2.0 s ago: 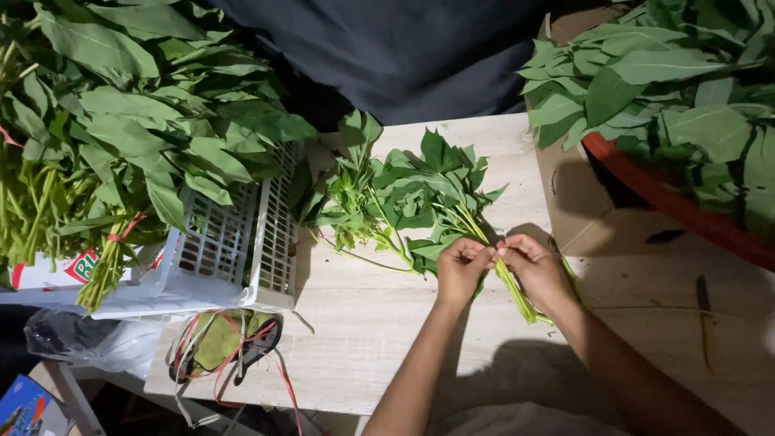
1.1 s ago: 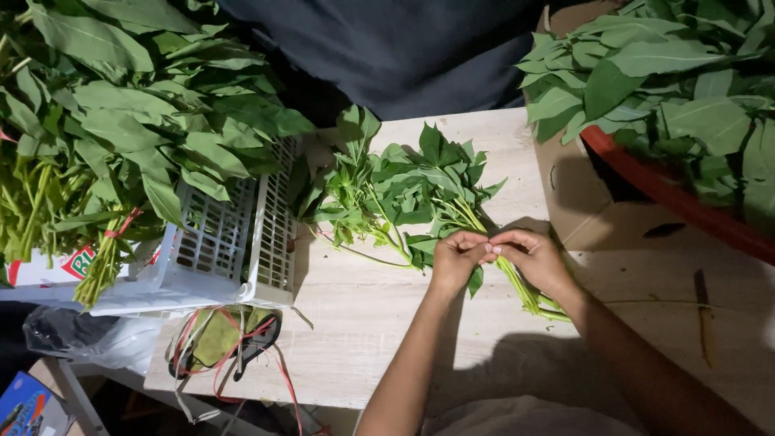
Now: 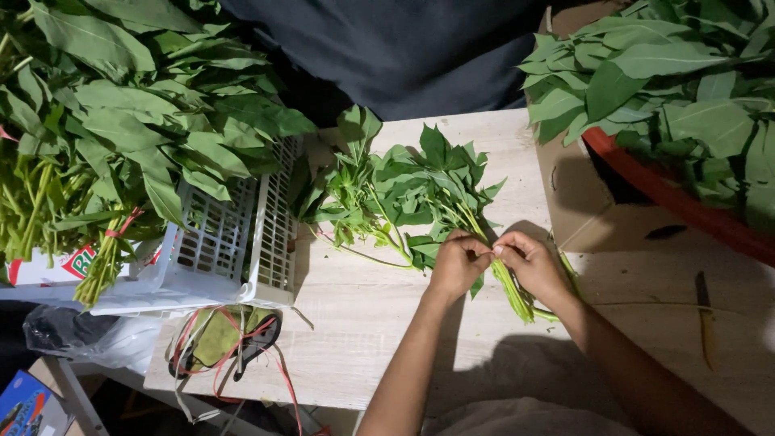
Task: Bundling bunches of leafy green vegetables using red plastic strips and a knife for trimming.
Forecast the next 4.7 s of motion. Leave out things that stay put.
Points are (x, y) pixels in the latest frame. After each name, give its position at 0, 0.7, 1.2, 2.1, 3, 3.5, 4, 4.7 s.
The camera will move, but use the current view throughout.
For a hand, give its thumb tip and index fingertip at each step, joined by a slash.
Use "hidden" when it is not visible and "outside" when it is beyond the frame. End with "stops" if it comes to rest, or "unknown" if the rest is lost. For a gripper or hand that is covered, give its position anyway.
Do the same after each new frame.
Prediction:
large bunch of leafy greens with red tie: (465, 213) (464, 213) (468, 215) (468, 213) (478, 212) (473, 210) (473, 221) (448, 220)
left hand: (492, 257)/(491, 251) (489, 257)/(490, 256) (497, 263)/(497, 260) (490, 256)/(499, 254) (488, 268)/(490, 266) (485, 268)/(483, 268) (472, 281)/(475, 277) (466, 276)/(467, 277)
right hand: (498, 250)/(495, 245) (498, 258)/(493, 249) (507, 258)/(499, 257) (500, 258)/(500, 252) (511, 263)/(508, 259) (518, 262)/(519, 264) (511, 263)/(509, 259) (466, 226)/(457, 239)

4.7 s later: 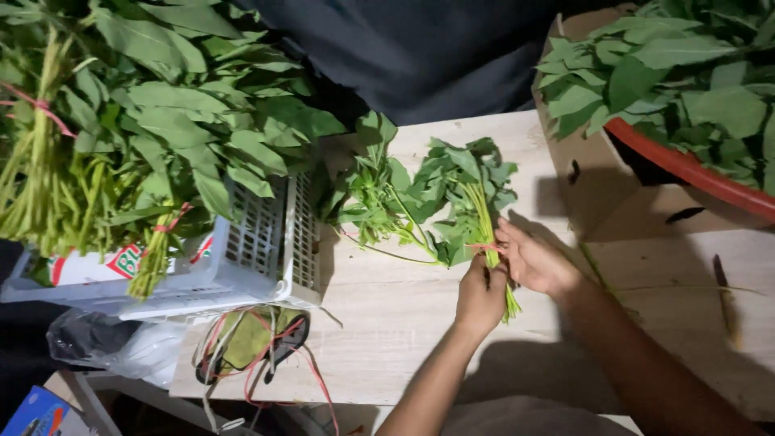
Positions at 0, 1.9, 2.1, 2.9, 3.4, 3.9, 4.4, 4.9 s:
large bunch of leafy greens with red tie: (477, 212) (35, 114) (26, 111) (34, 88) (50, 99) (66, 95) (64, 91) (12, 83)
left hand: (499, 263)/(499, 265) (28, 190)/outside (39, 194)/(3, 153) (57, 120)/(21, 84) (69, 128)/(38, 94) (80, 127)/(58, 96) (78, 126)/(51, 94) (96, 134)/(0, 87)
right hand: (495, 217)/(483, 231) outside/(62, 29) outside outside/(26, 18) (12, 42)/(68, 21) (39, 50)/(109, 43) (128, 64)/(137, 31) (325, 106)/(324, 95)

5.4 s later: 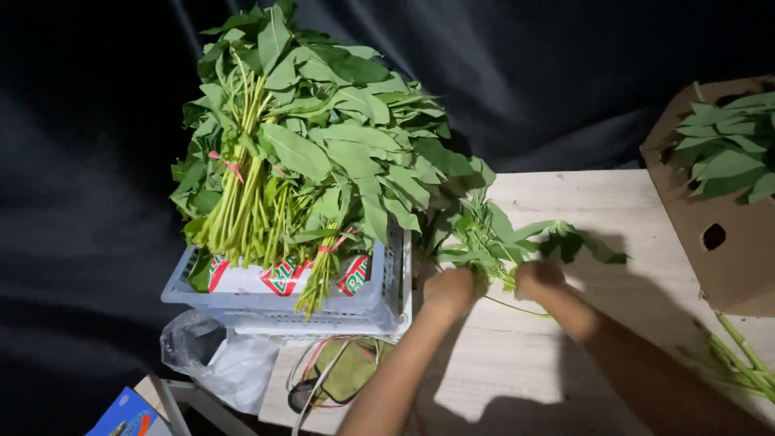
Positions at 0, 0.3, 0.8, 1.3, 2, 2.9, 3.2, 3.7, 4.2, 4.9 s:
small bunch of leafy green sprigs: (490, 240) (492, 243) (535, 178) (637, 122) (722, 125) (698, 131) (710, 131) (693, 156) (698, 141) (667, 164)
short red plastic strip: (484, 279) (512, 284) (571, 294) (684, 357) stops
left hand: (468, 290)/(463, 296) (458, 283)/(444, 269) (529, 301)/(532, 304) (592, 299)/(575, 302) (568, 254)/(557, 243) (615, 230)/(606, 234) (642, 244)/(640, 226) (641, 257)/(638, 259) (650, 244)/(637, 249) (636, 225)/(635, 222)
right hand: (519, 291)/(523, 289) (529, 291)/(542, 296) (576, 227)/(568, 234) (667, 181)/(663, 186) (713, 197)/(716, 191) (671, 195)/(675, 186) (650, 206)/(655, 198) (637, 220)/(642, 218) (627, 214)/(635, 211) (636, 212)/(627, 202)

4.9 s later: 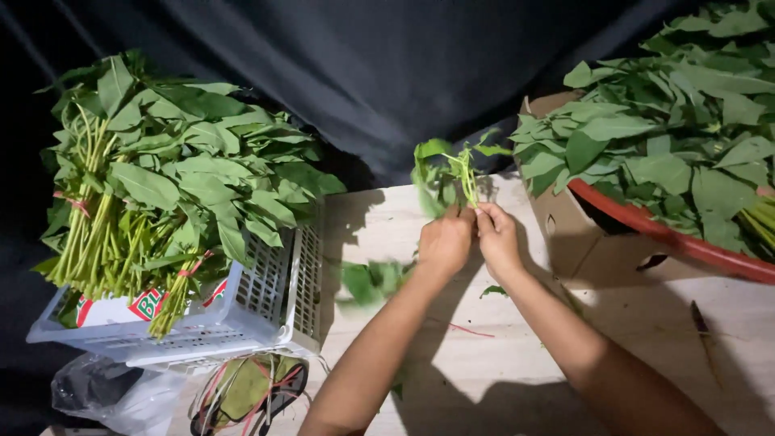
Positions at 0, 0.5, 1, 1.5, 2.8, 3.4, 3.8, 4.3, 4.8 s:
small bunch of leafy green sprigs: (458, 172) (461, 154) (413, 185) (393, 231) (386, 198) (378, 225) (439, 268) (470, 266) (492, 263)
left hand: (466, 224)/(468, 221) (473, 210)/(463, 212) (458, 213)/(462, 195) (453, 205)/(458, 204) (349, 109)/(359, 109) (309, 124)/(317, 158) (411, 151)/(436, 167) (422, 155)/(439, 160) (435, 175)/(433, 172)
right hand: (478, 212)/(470, 204) (483, 203)/(477, 194) (475, 216)/(468, 211) (479, 208)/(470, 204) (474, 337)/(471, 322) (593, 311)/(595, 304) (484, 209)/(480, 170) (428, 210)/(424, 195) (432, 210)/(430, 183)

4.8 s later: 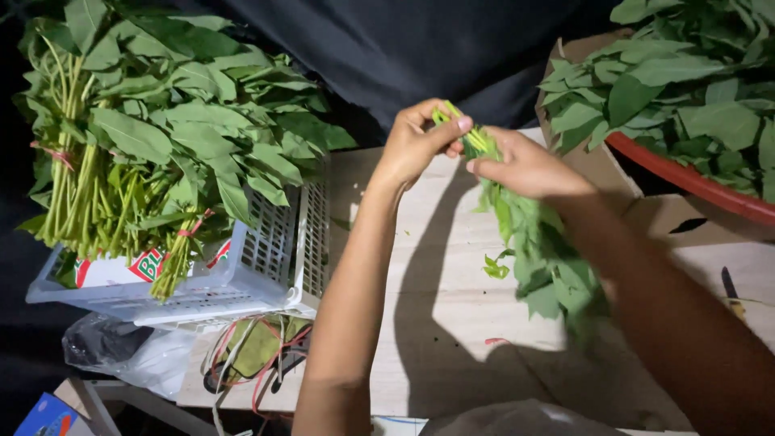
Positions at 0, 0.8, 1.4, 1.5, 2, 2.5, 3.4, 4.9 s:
small bunch of leafy green sprigs: (527, 224) (576, 230) (578, 239) (573, 242) (564, 264) (560, 260) (556, 269) (552, 277)
short red plastic strip: (499, 342) (499, 342) (481, 270) (478, 259) (516, 177) (490, 190) (470, 208) hidden
left hand: (468, 123)/(464, 121) (485, 204)/(479, 183) (502, 327)/(504, 326) (476, 259)/(480, 262) (476, 219)/(478, 221) (475, 232)/(476, 232) (468, 191)/(464, 184) (481, 217)/(475, 222)
right hand: (462, 164)/(459, 134) (527, 171)/(534, 187) (518, 174)/(527, 189) (516, 169)/(525, 189) (511, 201)/(503, 211) (505, 202)/(501, 205) (489, 232)/(477, 219) (487, 230)/(488, 223)

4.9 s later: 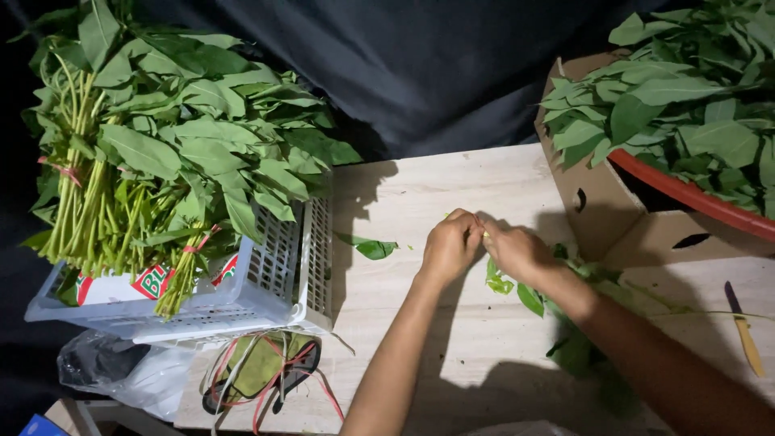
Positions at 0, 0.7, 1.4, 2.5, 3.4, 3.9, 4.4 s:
small bunch of leafy green sprigs: (551, 291) (544, 296) (513, 282) (502, 283) (505, 297) stops
short red plastic strip: hidden hidden (483, 214) (478, 221) (474, 243) (472, 239) (467, 235)
left hand: (480, 231)/(474, 237) (473, 218)/(473, 227) (477, 214)/(472, 224) (472, 219)/(469, 212) (459, 246)/(458, 245) (465, 238)/(466, 238) (475, 243)/(461, 224)
right hand: (486, 245)/(487, 238) (485, 236)/(483, 229) (491, 214)/(487, 201) (491, 231)/(489, 216) (485, 234)/(486, 236) (476, 236)/(475, 231) (480, 237)/(480, 230)

